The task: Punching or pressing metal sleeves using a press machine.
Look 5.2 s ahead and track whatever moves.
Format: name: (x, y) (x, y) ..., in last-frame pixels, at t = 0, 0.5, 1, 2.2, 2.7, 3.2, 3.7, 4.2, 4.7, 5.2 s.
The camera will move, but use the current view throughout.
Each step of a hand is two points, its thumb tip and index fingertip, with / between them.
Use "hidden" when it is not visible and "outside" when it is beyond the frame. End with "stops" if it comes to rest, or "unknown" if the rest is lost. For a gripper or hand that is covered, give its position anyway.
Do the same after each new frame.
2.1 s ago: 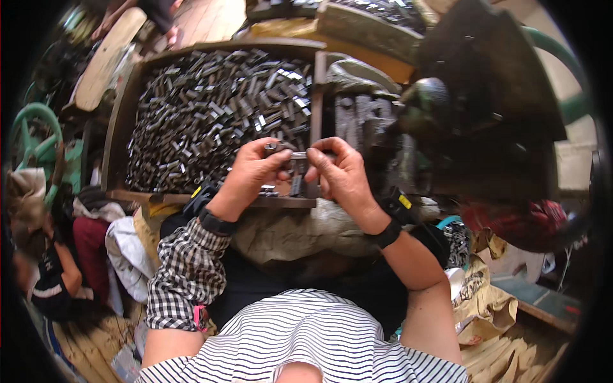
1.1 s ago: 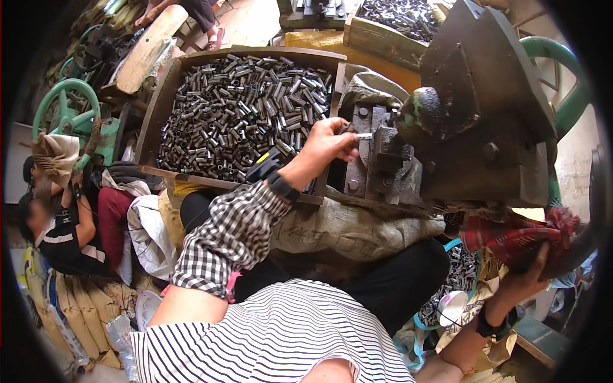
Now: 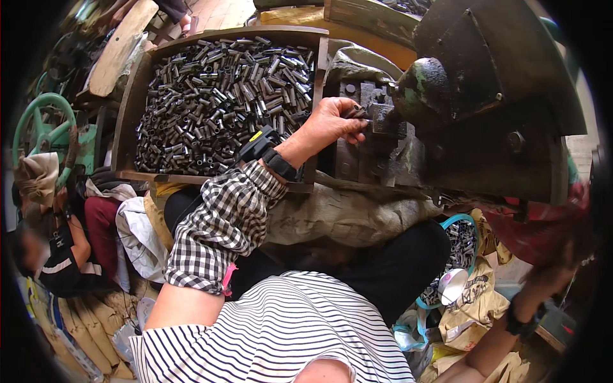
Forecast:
press handwheel wrapped in red plaid cloth: (541, 230) (543, 230) (544, 229) hidden (542, 231) (493, 217) stops
dark metal sleeve: (356, 113) (345, 116) (363, 123) (369, 124) (369, 124) hidden hidden hidden hidden hidden
shiny metal sleeve: hidden hidden hidden hidden hidden hidden hidden hidden (301, 139) (307, 150)
left hand: (364, 122)/(363, 120) (354, 125)/(351, 116) (362, 123)/(365, 118) (365, 120)/(368, 118) (364, 123)/(363, 119) (268, 145)/(268, 135) (265, 141)/(267, 135) (271, 142)/(271, 137) (296, 150)/(301, 144) (290, 144)/(291, 128)

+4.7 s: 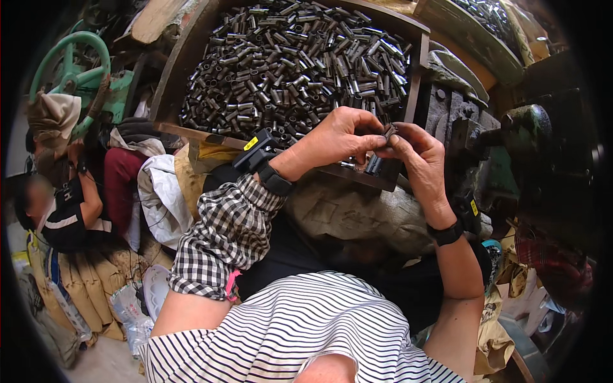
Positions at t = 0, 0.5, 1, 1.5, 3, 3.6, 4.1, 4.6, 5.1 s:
shiny metal sleeve: (391, 132) (396, 146) (387, 144) (390, 138) (396, 137) (390, 138) (389, 139) (391, 160) (391, 152)
left hand: (384, 142)/(386, 137) (380, 134)/(381, 117) (300, 103)/(293, 85) (330, 132)/(332, 128) (375, 131)/(379, 128) (378, 126)/(381, 130) (379, 126)/(382, 134) (390, 157)/(390, 151) (388, 152)/(391, 143)
right hand: (396, 136)/(389, 130) (408, 134)/(401, 133) (386, 151)/(387, 144) (390, 144)/(391, 139) (408, 135)/(406, 133) (408, 136)/(405, 136) (406, 137)/(407, 138) (403, 152)/(404, 151) (402, 154)/(402, 151)

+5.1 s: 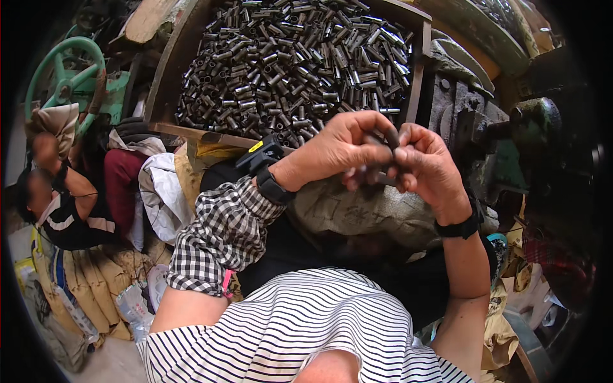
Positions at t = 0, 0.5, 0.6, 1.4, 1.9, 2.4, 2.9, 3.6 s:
shiny metal sleeve: (393, 146) (396, 126) (394, 111) (396, 127) (397, 137) (400, 134) (398, 139) (398, 148)
dark metal sleeve: (374, 141) (364, 119) (339, 94) (359, 108) (370, 116) (373, 111) (372, 116) (374, 126)
left hand: (389, 147)/(393, 136) (360, 134)/(374, 115) (335, 102)/(350, 94) (357, 135)/(352, 129) (383, 127)/(377, 129) (386, 127)/(388, 127) (388, 133)/(389, 129) (386, 143)/(390, 141)
right hand: (405, 148)/(404, 144) (394, 130)/(393, 129) (393, 109)/(395, 104) (392, 141)/(404, 137) (409, 141)/(409, 136) (415, 137)/(413, 134) (414, 139)/(412, 137) (416, 151)/(423, 144)

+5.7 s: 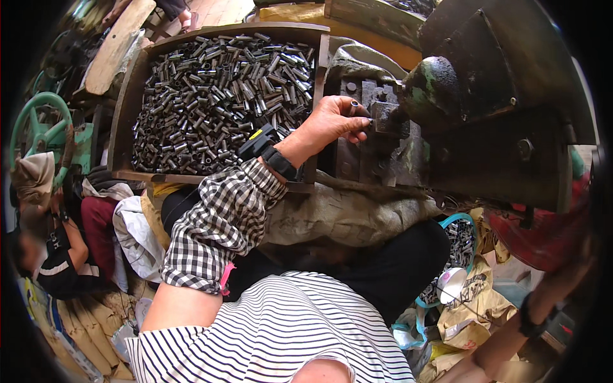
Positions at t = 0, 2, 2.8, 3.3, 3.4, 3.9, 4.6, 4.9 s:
press handwheel wrapped in red plaid cloth: (541, 230) (494, 216) stops
shiny metal sleeve: hidden hidden (315, 134) (324, 140) (322, 146) (315, 147) (321, 151) (314, 150)
left hand: (366, 120)/(364, 118) (260, 151)/(262, 138) (282, 152)/(280, 145) (288, 158)/(287, 151) (291, 155)/(289, 148) (295, 142)/(302, 140) stops
right hand: (573, 224)/(589, 207) (420, 266)/(425, 241) (311, 142)/(321, 135) (315, 151)/(323, 140) (318, 148)/(320, 139) (328, 139)/(327, 138) (323, 146)/(323, 141) (320, 148)/(321, 146)

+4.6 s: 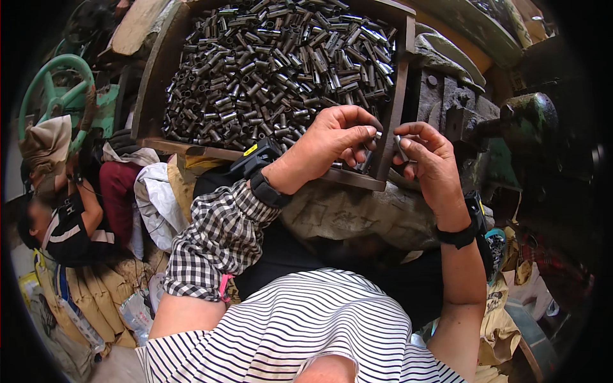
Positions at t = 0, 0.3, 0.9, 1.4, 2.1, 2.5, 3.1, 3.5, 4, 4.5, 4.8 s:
shiny metal sleeve: (399, 146) (392, 143) (390, 149) (383, 157) (343, 154) hidden hidden hidden hidden hidden hidden
dark metal sleeve: (374, 137) (375, 135) (378, 148) (359, 149) (308, 100) hidden hidden hidden hidden (359, 123) (356, 118)
left hand: (374, 129)/(378, 128) (372, 125)/(376, 126) (385, 154)/(386, 148) (374, 162)/(373, 153) (316, 108)/(325, 100) (326, 125)/(328, 112) (321, 128)/(320, 118) (323, 142)/(334, 132) (343, 139)/(346, 131) (366, 133)/(369, 134) (365, 131)/(372, 128)
right hand: (404, 141)/(402, 135) (400, 143)/(399, 140) (396, 150)/(395, 143) (394, 162)/(390, 157) (360, 152)/(363, 150) (354, 142)/(362, 136) (373, 144)/(386, 142) (375, 143)/(383, 138) (384, 141)/(386, 137) (400, 138)/(400, 135) (398, 137)/(398, 134)

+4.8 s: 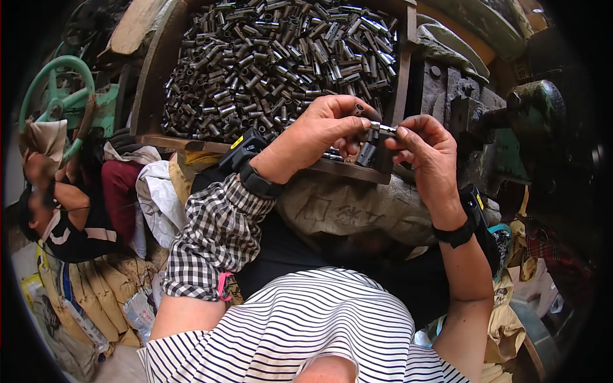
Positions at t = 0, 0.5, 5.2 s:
left hand: (369, 123)/(376, 120) (376, 129)/(381, 127) (315, 125)/(319, 114)

